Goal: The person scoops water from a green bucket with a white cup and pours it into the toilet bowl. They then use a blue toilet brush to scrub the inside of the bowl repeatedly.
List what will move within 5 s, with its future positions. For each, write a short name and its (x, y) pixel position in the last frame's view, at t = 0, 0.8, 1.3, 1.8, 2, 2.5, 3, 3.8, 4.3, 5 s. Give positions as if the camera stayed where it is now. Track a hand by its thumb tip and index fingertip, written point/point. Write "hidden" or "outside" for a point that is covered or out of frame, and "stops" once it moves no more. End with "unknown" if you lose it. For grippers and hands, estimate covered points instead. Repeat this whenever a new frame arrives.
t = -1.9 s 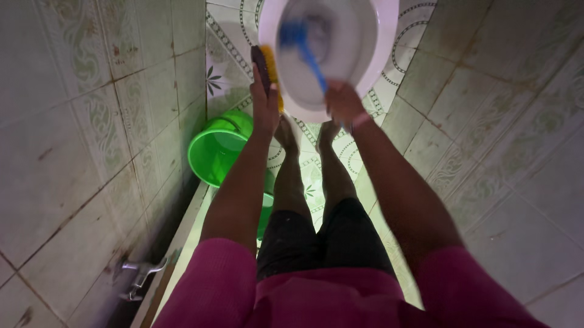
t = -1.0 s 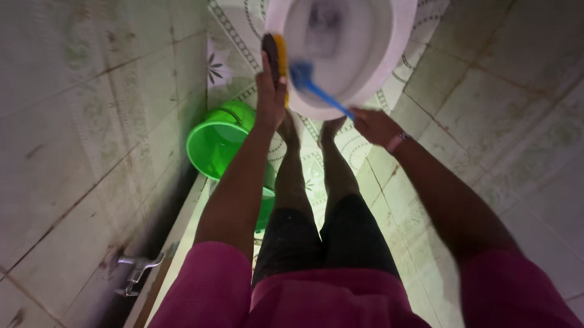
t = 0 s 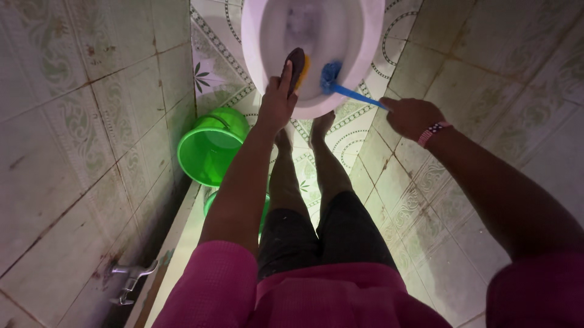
blue toilet brush: (346, 91) (313, 32) (315, 37) (312, 39) (308, 43) (314, 45) (303, 50) (353, 76) (330, 36) (352, 54)
dark scrub brush with yellow bristles: (295, 75) (287, 50) (278, 27) (266, 37) (269, 32) (284, 45) (263, 47) stops
left hand: (295, 97)/(287, 64) (285, 72)/(274, 39) (279, 48)/(263, 14) (272, 45)/(253, 12) (274, 40)/(255, 6) (281, 64)/(267, 31) (267, 61)/(252, 31) (266, 67)/(251, 35) stops
right hand: (388, 112)/(380, 99) (357, 47)/(353, 30) (348, 61)/(343, 49) (334, 62)/(338, 66) (323, 61)/(322, 63) (320, 87)/(316, 79) (335, 80)/(329, 65) (384, 103)/(376, 100) (336, 65)/(328, 52) (384, 91)/(374, 83)

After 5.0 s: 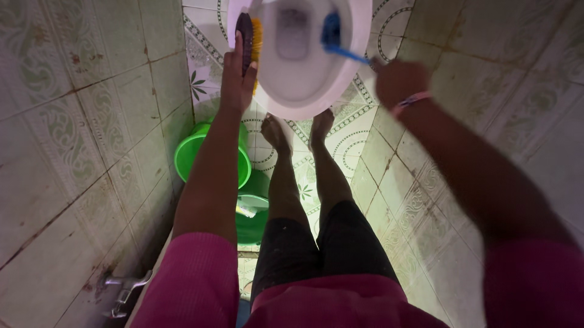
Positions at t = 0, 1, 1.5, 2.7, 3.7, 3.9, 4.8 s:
blue toilet brush: (342, 50) (307, 22) (276, 33) outside (368, 48) (354, 1) outside
dark scrub brush with yellow bristles: (248, 47) (244, 53) (235, 54) (233, 58) (291, 44) (281, 47) (225, 56)
left hand: (255, 65)/(237, 34) (252, 72)/(232, 44) (245, 75)/(221, 48) (243, 82)/(215, 49) (298, 87)/(277, 38) (296, 90)/(271, 40) (247, 85)/(212, 46)
right hand: (376, 86)/(365, 79) (332, 70)/(330, 52) (324, 65)/(315, 45) (354, 18)/(350, 3) (388, 92)/(387, 77) (371, 38)/(371, 38) (327, 10)/(334, 2)

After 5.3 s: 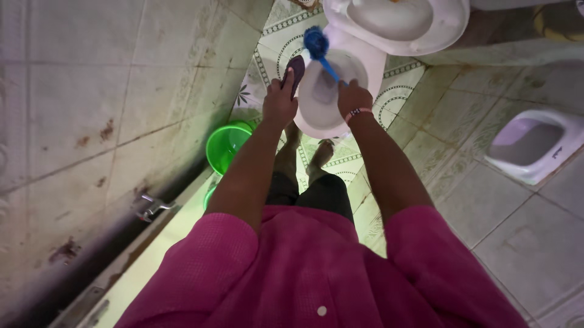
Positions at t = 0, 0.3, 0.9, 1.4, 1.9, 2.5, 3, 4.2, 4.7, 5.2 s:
blue toilet brush: (325, 60) (313, 126) (330, 146) (340, 140) (358, 143) (373, 139) (381, 81) (319, 65) (326, 45) (339, 17)
dark scrub brush with yellow bristles: (294, 75) (288, 85) (296, 121) (315, 120) (316, 121) (321, 107) (320, 95) (291, 66) (288, 61) (280, 72)
left hand: (294, 101)/(289, 69) (292, 111)/(283, 81) (302, 142)/(296, 114) (315, 144)/(311, 115) (314, 143)/(315, 113) (319, 131)/(319, 99) (317, 120)/(316, 87) (285, 87)/(286, 54) (284, 87)/(284, 55) (280, 96)/(277, 66)
right hand: (342, 91)/(342, 86) (335, 144)/(334, 137) (360, 171)/(351, 160) (363, 171)/(358, 161) (376, 169)/(372, 160) (388, 157)/(386, 154) (388, 100)/(390, 100) (344, 95)/(338, 80) (345, 76)/(347, 65) (350, 46)/(351, 48)

